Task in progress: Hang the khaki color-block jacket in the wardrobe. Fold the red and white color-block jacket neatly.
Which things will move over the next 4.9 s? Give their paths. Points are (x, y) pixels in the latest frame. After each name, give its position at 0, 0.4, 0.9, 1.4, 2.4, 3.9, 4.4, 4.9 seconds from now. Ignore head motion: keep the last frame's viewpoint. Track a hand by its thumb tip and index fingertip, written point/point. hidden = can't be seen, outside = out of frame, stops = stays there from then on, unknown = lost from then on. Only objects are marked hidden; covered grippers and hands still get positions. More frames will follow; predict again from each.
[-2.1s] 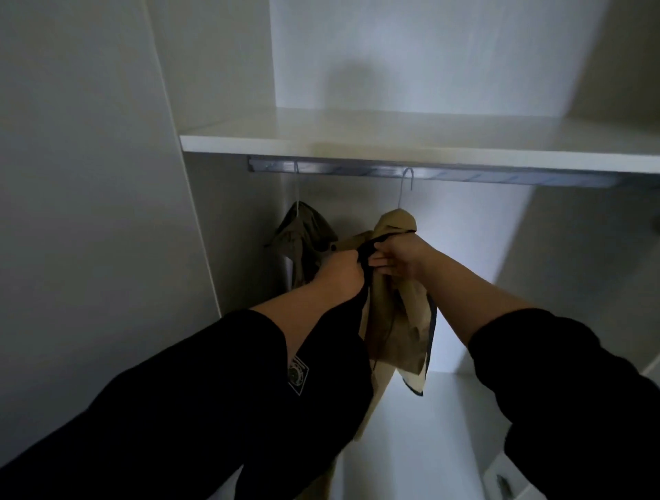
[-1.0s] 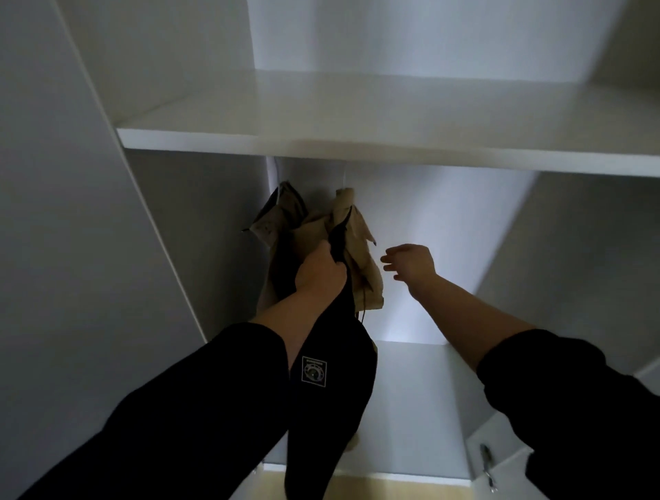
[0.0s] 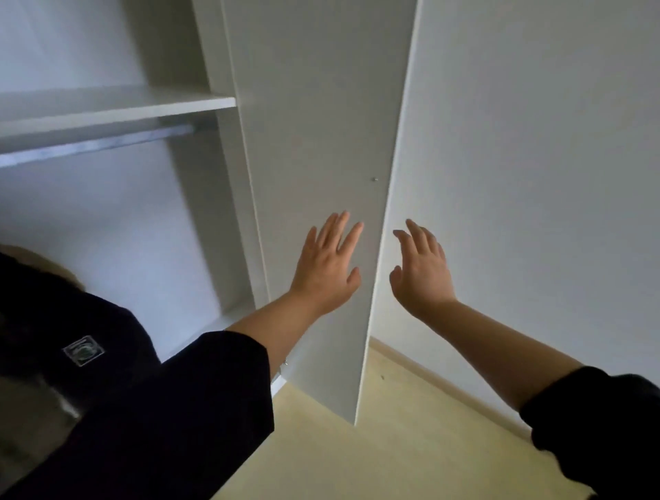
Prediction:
left hand: (356, 267)/(356, 221) outside outside outside outside outside outside outside
right hand: (400, 270)/(399, 234) outside outside outside outside outside outside outside

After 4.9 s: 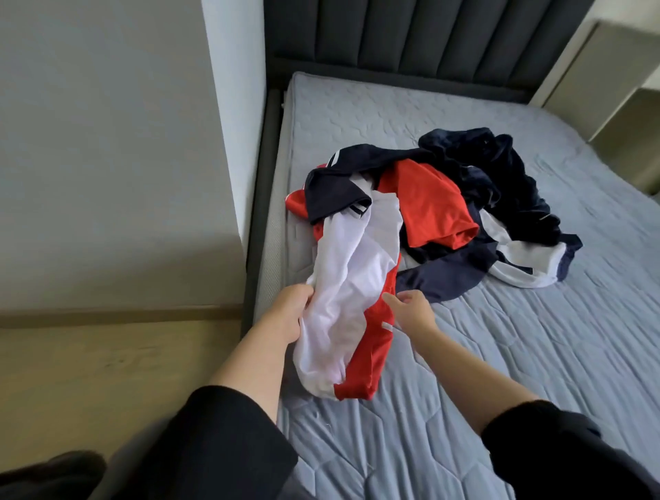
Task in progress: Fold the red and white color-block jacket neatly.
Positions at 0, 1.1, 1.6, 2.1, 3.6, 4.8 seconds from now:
red and white color-block jacket: (351, 283) (345, 323) (352, 291) (355, 302) (378, 272) (383, 297)
navy garment with white stripes: (351, 173) (351, 173) (383, 184) (438, 199) stops
left hand: (313, 300)/(325, 299) (307, 305)/(313, 304) (317, 287)/(326, 281) (317, 282)/(320, 286) (320, 286)/(324, 277) (331, 254)/(336, 241)
right hand: (384, 294)/(397, 306) (369, 258)/(376, 245) (416, 193)/(410, 192) (409, 280)/(417, 292) (391, 310)/(388, 270) (383, 258)/(356, 240)

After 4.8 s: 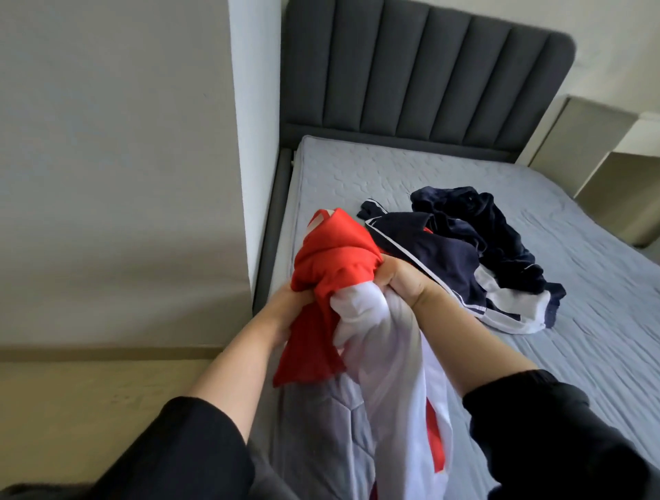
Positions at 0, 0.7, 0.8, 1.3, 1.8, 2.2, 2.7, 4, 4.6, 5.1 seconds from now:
red and white color-block jacket: (366, 330) (94, 249) outside outside outside outside (46, 267) outside (415, 298) (377, 354)
left hand: (326, 294)/(331, 282) outside outside unknown
right hand: (368, 297)/(347, 282) (13, 30)/outside outside outside unknown

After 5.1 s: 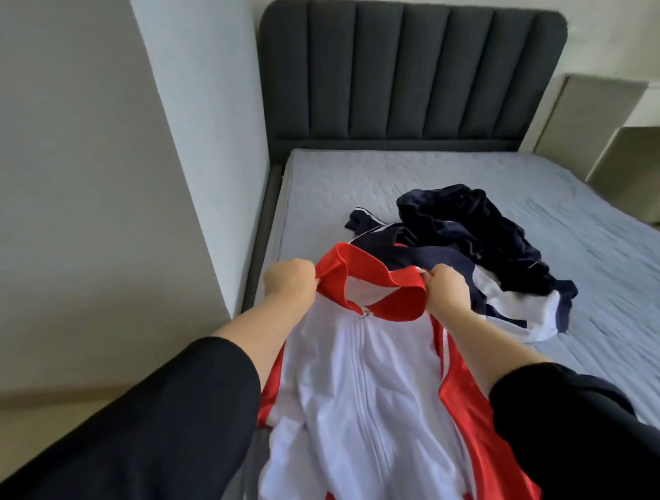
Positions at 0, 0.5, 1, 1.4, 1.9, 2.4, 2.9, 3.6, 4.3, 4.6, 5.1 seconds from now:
red and white color-block jacket: (366, 381) (369, 415) (369, 415) (369, 415) (369, 415) (374, 443) (372, 429) (366, 464) (362, 447) (369, 451) (369, 467)
left hand: (311, 270)/(300, 277) (324, 376)/(317, 346) (324, 386)/(321, 354) (326, 402)/(321, 368) (290, 499)/(302, 469) outside outside outside outside/(383, 495) outside outside
right hand: (428, 274)/(431, 283) (364, 374)/(389, 353) (357, 388)/(386, 366) (358, 394)/(384, 370) (370, 464)/(384, 427) outside outside outside outside outside outside

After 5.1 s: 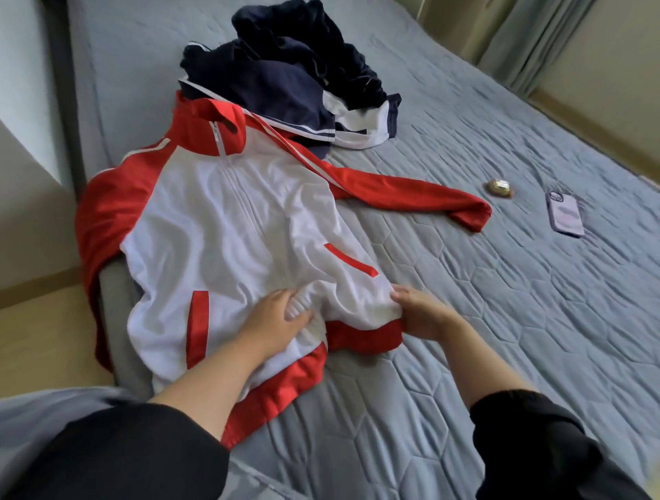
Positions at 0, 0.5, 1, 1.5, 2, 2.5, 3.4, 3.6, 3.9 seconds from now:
red and white color-block jacket: (253, 253) (263, 256) (265, 260) (262, 257) (254, 273) (266, 260) (260, 272) (260, 272) (262, 261)
left hand: (310, 309)/(299, 290) (312, 326)/(308, 290) (302, 337)/(305, 294) (168, 317)/(160, 295) (176, 333)/(163, 337) (275, 417)/(280, 370) (209, 326)/(203, 293) (188, 313)/(169, 284) (123, 279)/(107, 276)
right hand: (380, 296)/(363, 292) (425, 309)/(431, 312) (391, 285)/(400, 254) (270, 289)/(269, 260) (259, 403)/(278, 387) (328, 381)/(314, 368) (268, 283)/(265, 267) (243, 281)/(247, 253) (193, 257)/(212, 227)

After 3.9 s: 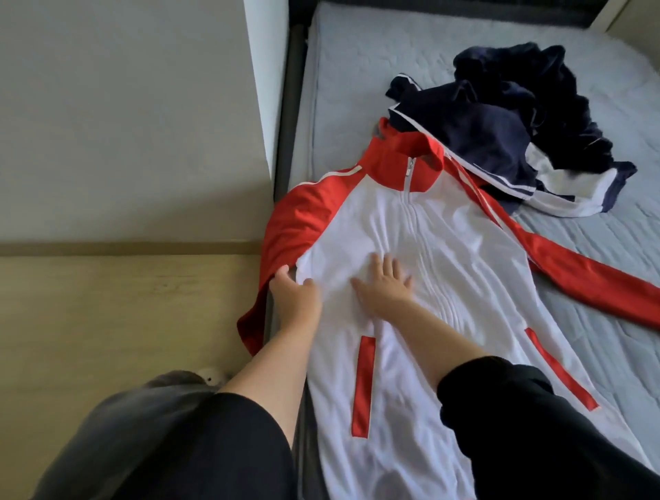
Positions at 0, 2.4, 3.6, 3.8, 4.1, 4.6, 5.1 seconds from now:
red and white color-block jacket: (423, 309) (427, 321) (433, 328) (432, 325) (429, 324) (436, 313) (428, 308)
left hand: (299, 279)/(285, 270) (377, 302)/(385, 304) (372, 323)/(383, 314) (370, 322)/(382, 315) (370, 308)/(374, 304) (333, 249)/(333, 239) (305, 267)/(307, 268)
right hand: (354, 277)/(376, 253) (592, 377)/(589, 371) (629, 451)/(656, 445) (533, 406)/(562, 384) (510, 386)/(545, 363) (387, 288)/(409, 260) (390, 294)/(409, 271)

